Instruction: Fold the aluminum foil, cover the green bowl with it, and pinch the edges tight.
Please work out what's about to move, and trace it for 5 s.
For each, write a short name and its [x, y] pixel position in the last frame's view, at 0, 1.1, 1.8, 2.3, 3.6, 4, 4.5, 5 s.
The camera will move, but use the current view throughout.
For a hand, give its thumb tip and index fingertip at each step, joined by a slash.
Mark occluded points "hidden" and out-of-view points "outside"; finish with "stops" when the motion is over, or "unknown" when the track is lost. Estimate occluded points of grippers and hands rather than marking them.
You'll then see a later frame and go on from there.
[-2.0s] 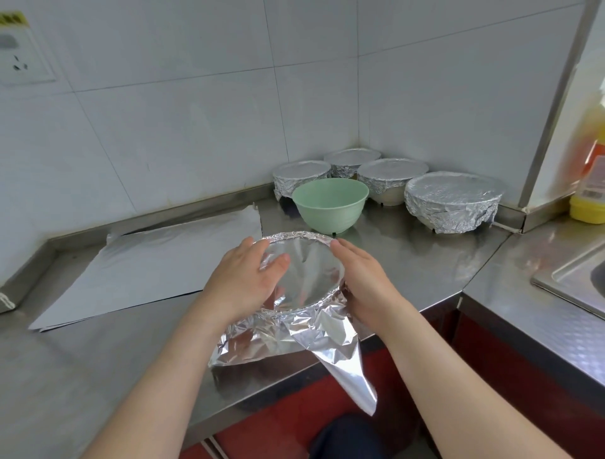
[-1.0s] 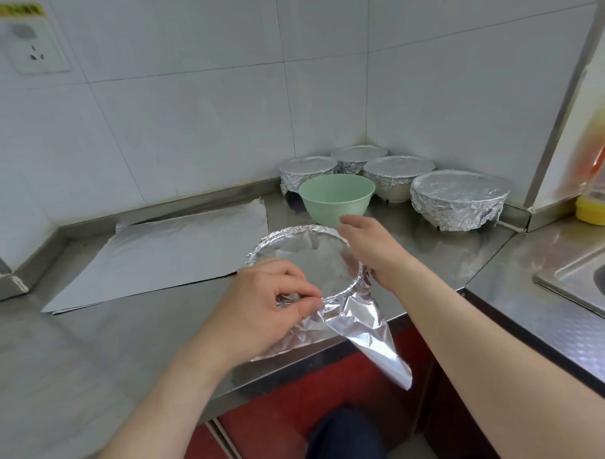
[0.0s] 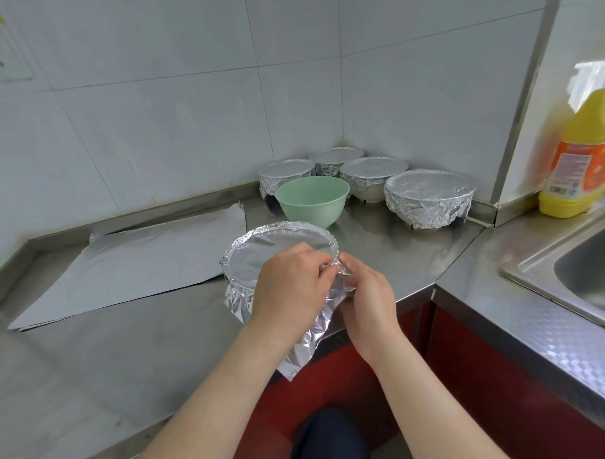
left hand: [339, 262]/[334, 265] [268, 247]/[259, 243] [264, 253]/[261, 240] [307, 284]/[303, 285] [311, 252]/[311, 249] [298, 259]/[304, 258] [244, 230]/[257, 222] [248, 236]/[257, 229]
right hand: [337, 274]/[319, 260] [325, 245]/[309, 248] [331, 221]/[339, 221] [336, 290]/[329, 255] [337, 233]/[336, 239] [321, 237]/[306, 240] [324, 229]/[314, 236] [321, 234]/[314, 244]

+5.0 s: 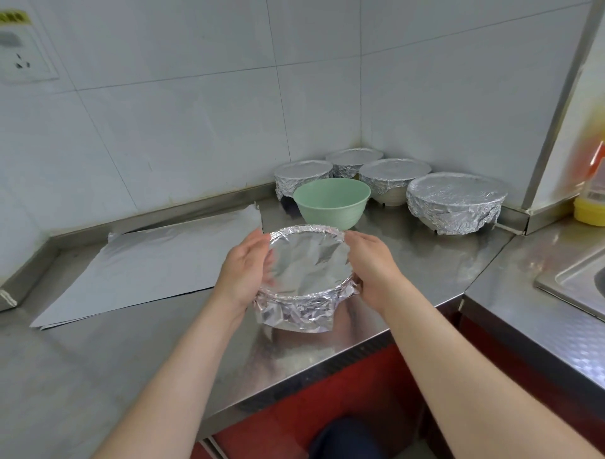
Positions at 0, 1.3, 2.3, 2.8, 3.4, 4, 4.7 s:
foil-covered bowl: [305, 273] [310, 286] [325, 282] [330, 280] [326, 276] [333, 274] [369, 271]
left hand: [269, 240]/[278, 233] [270, 252]/[276, 240] [279, 245]/[284, 241] [278, 246]/[279, 231] [338, 308]/[337, 294] [343, 299]/[342, 291] [339, 265]/[331, 244]
right hand: [344, 240]/[336, 249] [363, 245]/[353, 247] [386, 263]/[381, 248] [388, 249]/[379, 241] [355, 305]/[347, 296] [374, 287]/[371, 288] [412, 248]/[406, 246]

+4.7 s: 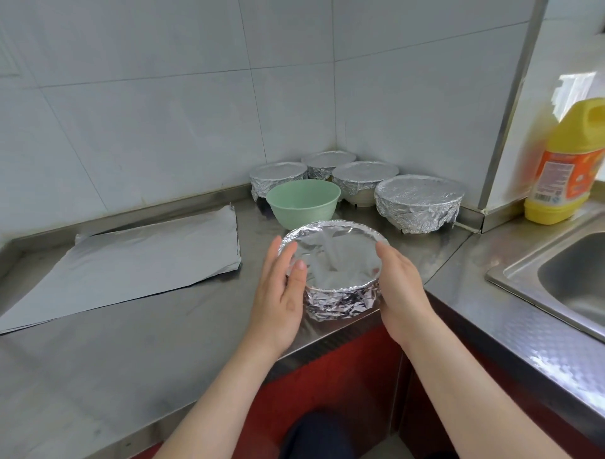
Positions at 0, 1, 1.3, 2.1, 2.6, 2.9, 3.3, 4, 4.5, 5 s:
foil-covered bowl: [335, 268] [341, 234] [311, 215] [311, 203] stops
green plastic bowl: [303, 203] [264, 152] [278, 150] [347, 249] [361, 242] stops
aluminum foil sheet: [128, 263] [128, 263] [128, 263] [128, 263] [128, 263] [133, 261] [130, 262] [149, 263] [152, 286] [151, 292]
left hand: [302, 262]/[298, 242] [256, 179]/[260, 178] [251, 185]/[253, 177] [303, 268]/[316, 250] [221, 274]/[214, 252] [214, 264]/[206, 272] [228, 263]/[214, 267] [210, 268]/[220, 266] [94, 360]/[116, 347] [59, 339]/[53, 319]
right hand: [374, 245]/[371, 243] [381, 218]/[380, 218] [353, 193]/[353, 191] [380, 229]/[370, 226] [349, 180]/[344, 158] [249, 247]/[245, 242] [242, 238]/[239, 237] [235, 249]/[241, 244] [256, 267]/[253, 262] [256, 267]/[248, 270]

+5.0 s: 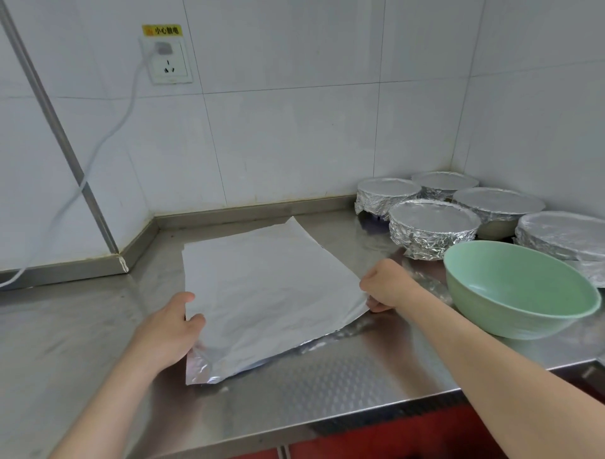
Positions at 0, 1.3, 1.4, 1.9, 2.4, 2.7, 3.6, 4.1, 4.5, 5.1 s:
aluminum foil sheet: [267, 289] [290, 293] [290, 294] [295, 301] [284, 302] [288, 298] [289, 296] [287, 288] stops
left hand: [198, 316]/[192, 297] [215, 314]/[210, 299] [216, 308]/[208, 296] [238, 246]/[223, 233] [232, 257]/[219, 234] [234, 239]/[219, 230] [228, 235]/[219, 230] [231, 230]/[227, 234] [228, 238]/[224, 236] [221, 231]/[215, 228]
right hand: [375, 288]/[370, 290] [387, 312]/[381, 311] [387, 313]/[377, 309] [347, 250]/[351, 249] [328, 235]/[338, 231] [320, 225]/[325, 227] [322, 221]/[326, 228] [324, 213]/[336, 222] [321, 217]/[324, 225] [332, 221]/[336, 201]

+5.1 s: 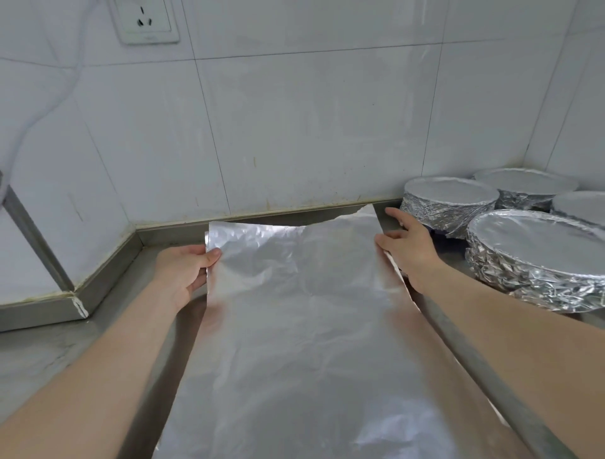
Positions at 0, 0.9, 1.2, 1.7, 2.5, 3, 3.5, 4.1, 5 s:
aluminum foil sheet: [312, 341] [311, 356] [308, 361] [297, 357] [300, 350] [306, 379] [320, 400] [321, 418] [322, 415]
left hand: [221, 253]/[213, 248] [219, 263]/[213, 267] [216, 268]/[213, 267] [205, 265]/[200, 254] [207, 355]/[212, 332] [211, 380]/[200, 342] [267, 420]/[256, 364] outside outside
right hand: [376, 238]/[383, 211] [376, 249]/[377, 235] [370, 244]/[369, 234] [353, 259]/[367, 238] [377, 270]/[386, 259] [431, 344]/[435, 321] outside/[496, 418] outside/[498, 430] outside/[507, 446]

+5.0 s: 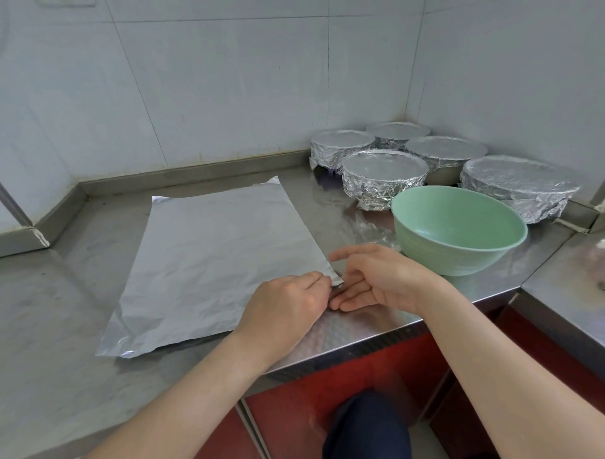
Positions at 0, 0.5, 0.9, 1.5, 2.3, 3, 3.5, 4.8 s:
aluminum foil sheet: [222, 257] [221, 257] [225, 254] [235, 256] [236, 255] [235, 250] [232, 268] [232, 251]
left hand: [320, 290]/[318, 291] [330, 294]/[325, 284] [236, 315]/[242, 315] [194, 381]/[224, 288] [176, 294]/[164, 317] [152, 284]/[153, 290] [134, 334]/[151, 327] [149, 281]/[128, 300]
right hand: [343, 272]/[324, 263] [337, 279]/[323, 264] [357, 272]/[339, 246] [328, 284]/[318, 277] [324, 249]/[325, 258] [318, 272]/[311, 263] [340, 290]/[308, 288] [317, 245]/[328, 251]

